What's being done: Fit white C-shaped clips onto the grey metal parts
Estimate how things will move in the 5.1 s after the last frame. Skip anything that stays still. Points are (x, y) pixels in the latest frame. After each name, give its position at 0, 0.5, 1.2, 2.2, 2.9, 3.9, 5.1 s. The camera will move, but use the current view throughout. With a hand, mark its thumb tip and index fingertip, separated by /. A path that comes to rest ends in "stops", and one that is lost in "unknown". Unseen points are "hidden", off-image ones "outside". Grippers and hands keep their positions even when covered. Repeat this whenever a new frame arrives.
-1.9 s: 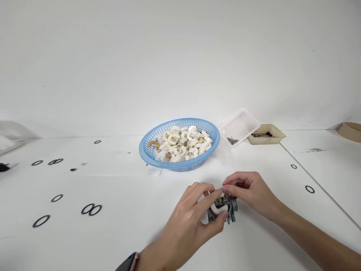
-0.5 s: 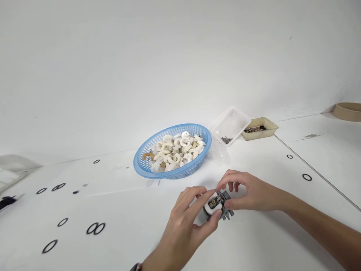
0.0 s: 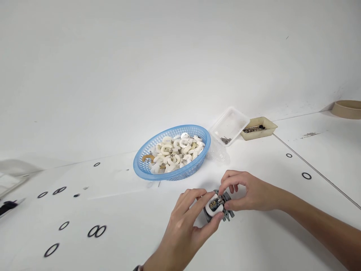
grey metal part with white C-shaped clip: (218, 206) (217, 207) (220, 208) (221, 209) (219, 212) (216, 215) (217, 218)
left hand: (216, 207)/(217, 196) (217, 212)/(217, 192) (218, 211)/(224, 192) (218, 212)/(226, 194) (220, 212)/(230, 198) (218, 215)/(228, 206) (217, 216)/(226, 213)
right hand: (224, 211)/(220, 201) (224, 210)/(220, 202) (224, 204)/(224, 203) (224, 204)/(225, 202) (223, 203)/(231, 210) (227, 204)/(219, 204) (229, 198)/(226, 205)

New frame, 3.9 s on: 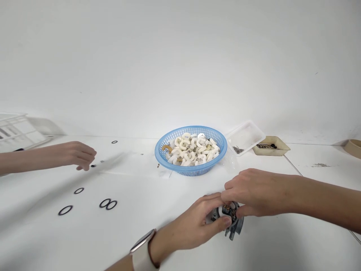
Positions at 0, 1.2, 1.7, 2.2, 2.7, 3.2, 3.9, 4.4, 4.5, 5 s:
left hand: (235, 217)/(242, 212) (234, 217)/(239, 218) (235, 218)/(240, 215) (234, 217)/(237, 202) stops
right hand: (239, 210)/(232, 208) (241, 205)/(238, 211) (244, 207)/(237, 208) (281, 196)/(272, 213) (285, 209)/(268, 225) (263, 214)/(255, 214) (235, 207)/(240, 212) (235, 208)/(240, 216) (236, 207)/(240, 217) (237, 207)/(245, 219)

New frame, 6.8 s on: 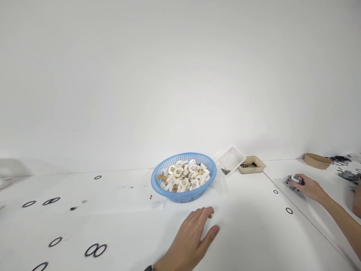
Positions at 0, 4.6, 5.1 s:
left hand: (214, 225)/(214, 218) (7, 243)/outside (179, 216)/(182, 211)
right hand: (289, 178)/(295, 175) (232, 225)/(240, 234) unknown

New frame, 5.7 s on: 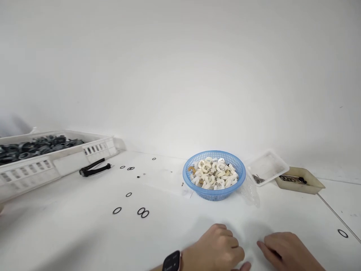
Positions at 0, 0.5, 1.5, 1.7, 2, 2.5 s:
left hand: (246, 264)/(229, 262) (242, 263)/(227, 270) (229, 248)/(221, 255) (230, 249)/(222, 256) stops
right hand: (260, 240)/(277, 257) (274, 244)/(288, 258) (268, 233)/(288, 256) (266, 234)/(287, 255) (274, 242)/(287, 243) (265, 229)/(270, 239)

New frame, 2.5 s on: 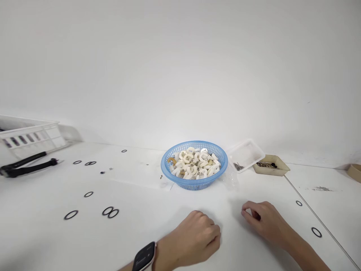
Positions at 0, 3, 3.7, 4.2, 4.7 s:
right hand: (243, 210)/(246, 219) (246, 206)/(248, 217) (267, 202)/(276, 226) (268, 220)/(281, 234) (246, 208)/(265, 217)

